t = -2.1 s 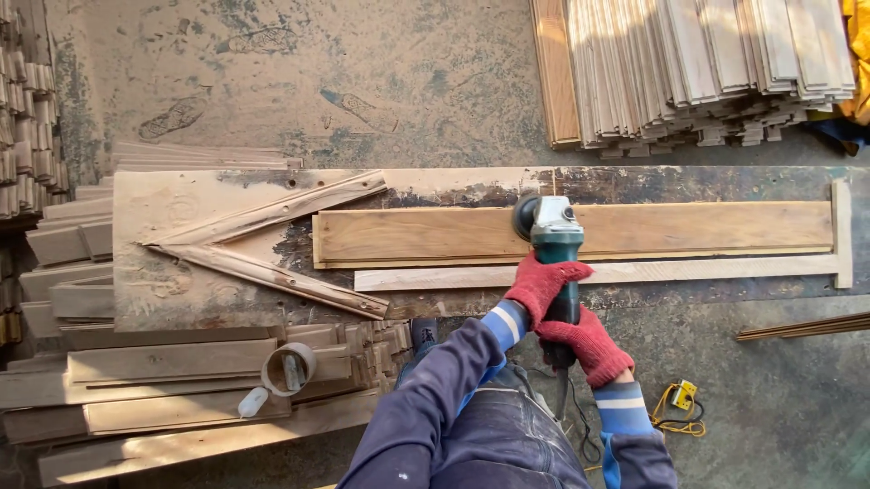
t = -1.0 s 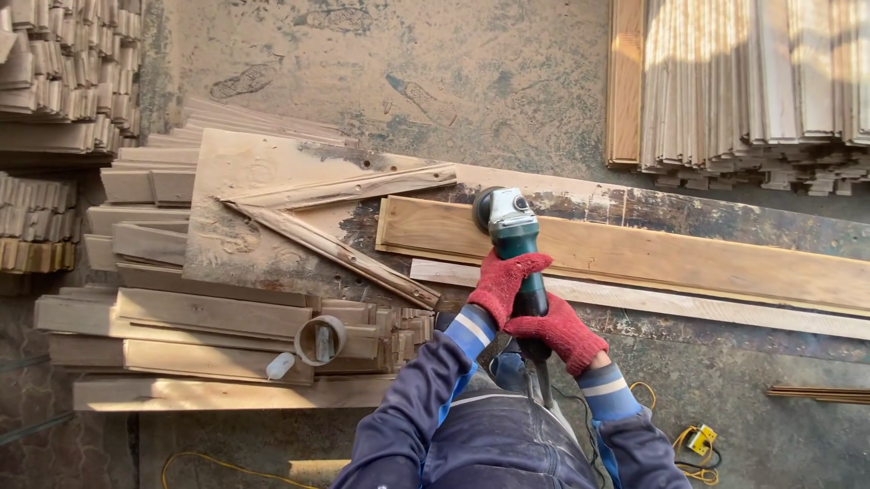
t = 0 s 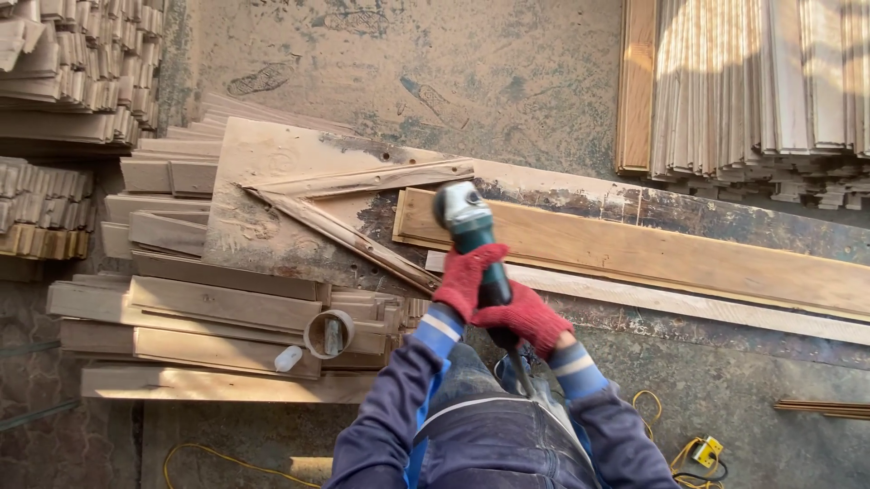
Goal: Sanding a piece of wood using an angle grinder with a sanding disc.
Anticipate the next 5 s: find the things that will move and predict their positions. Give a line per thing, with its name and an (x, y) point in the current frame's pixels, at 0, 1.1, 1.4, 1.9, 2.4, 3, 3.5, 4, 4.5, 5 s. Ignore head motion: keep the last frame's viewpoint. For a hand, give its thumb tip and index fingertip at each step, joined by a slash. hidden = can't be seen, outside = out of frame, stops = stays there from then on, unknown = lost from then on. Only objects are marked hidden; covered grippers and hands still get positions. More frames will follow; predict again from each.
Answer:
teal angle grinder with sanding disc: (477, 247) (507, 253) (503, 253) (520, 253) (683, 300) (552, 273) (418, 251) (598, 286) (591, 293) (532, 263)
left hand: (511, 245)/(488, 237) (541, 256)/(517, 247) (540, 262)/(518, 254) (551, 262)/(529, 251) (718, 329)/(678, 301) (587, 295)/(559, 273) (443, 248)/(427, 248) (630, 303)/(603, 280) (631, 318)/(600, 293) (573, 270)/(536, 261)
right hand: (463, 323)/(483, 305) (489, 334)/(508, 316) (488, 337)/(506, 320) (504, 336)/(522, 316) (620, 350)/(637, 346) (518, 351)/(537, 329) (417, 330)/(434, 291) (562, 351)/(579, 330) (546, 360)/(566, 340) (521, 338)/(530, 304)

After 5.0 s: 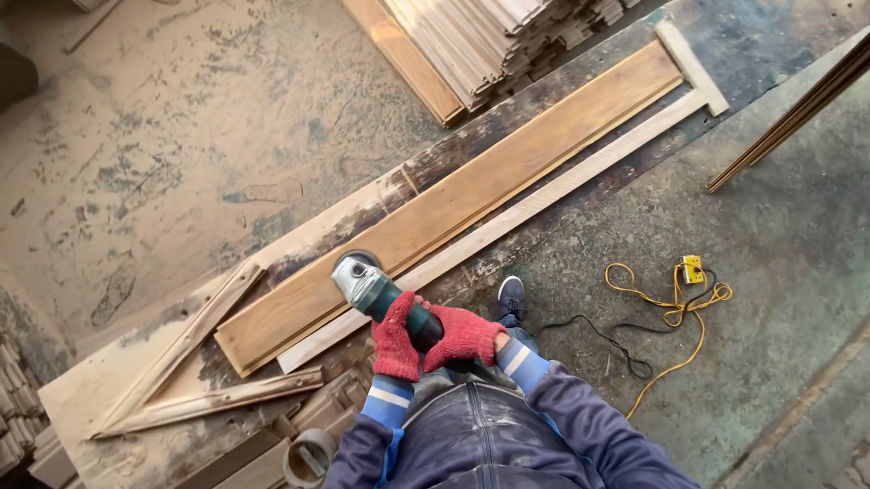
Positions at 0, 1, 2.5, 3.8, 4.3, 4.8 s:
teal angle grinder with sanding disc: (390, 303) (581, 190) (606, 184) (642, 174) (498, 249) (513, 243)
left hand: (418, 285)/(400, 293) (615, 181)/(587, 187) (651, 177)/(618, 181) (696, 158)/(646, 168) (547, 228)/(513, 236) (553, 223)/(524, 230)
right hand: (422, 372)/(422, 329) (600, 255)/(590, 228) (631, 253)/(619, 228) (654, 244)/(654, 226) (531, 320)/(522, 285) (548, 305)/(543, 275)

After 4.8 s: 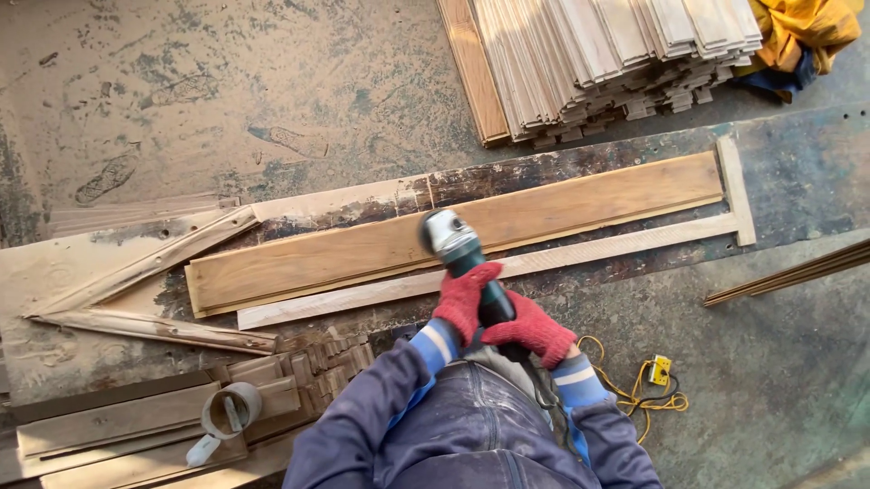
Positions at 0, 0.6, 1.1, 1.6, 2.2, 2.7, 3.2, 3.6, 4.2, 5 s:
teal angle grinder with sanding disc: (468, 269) (522, 251) (551, 257) (464, 261) (638, 223) (715, 225) (660, 221) (733, 227) (654, 211) (708, 221)
left hand: (511, 264)/(485, 260) (562, 259)/(532, 248) (587, 264)/(557, 251) (500, 264)/(488, 261) (676, 231)/(643, 228) (763, 233)/(718, 223) (700, 222)/(663, 220) (786, 241)/(739, 228) (695, 218)/(660, 212) (769, 226)/(716, 220)
right hand: (477, 341)/(487, 310) (518, 322)/(534, 305) (538, 324)/(554, 311) (471, 336)/(481, 302) (643, 289)/(646, 272) (702, 288)/(704, 276) (672, 286)/(665, 266) (706, 284)/(714, 278) (655, 277)/(658, 258) (688, 284)/(692, 273)

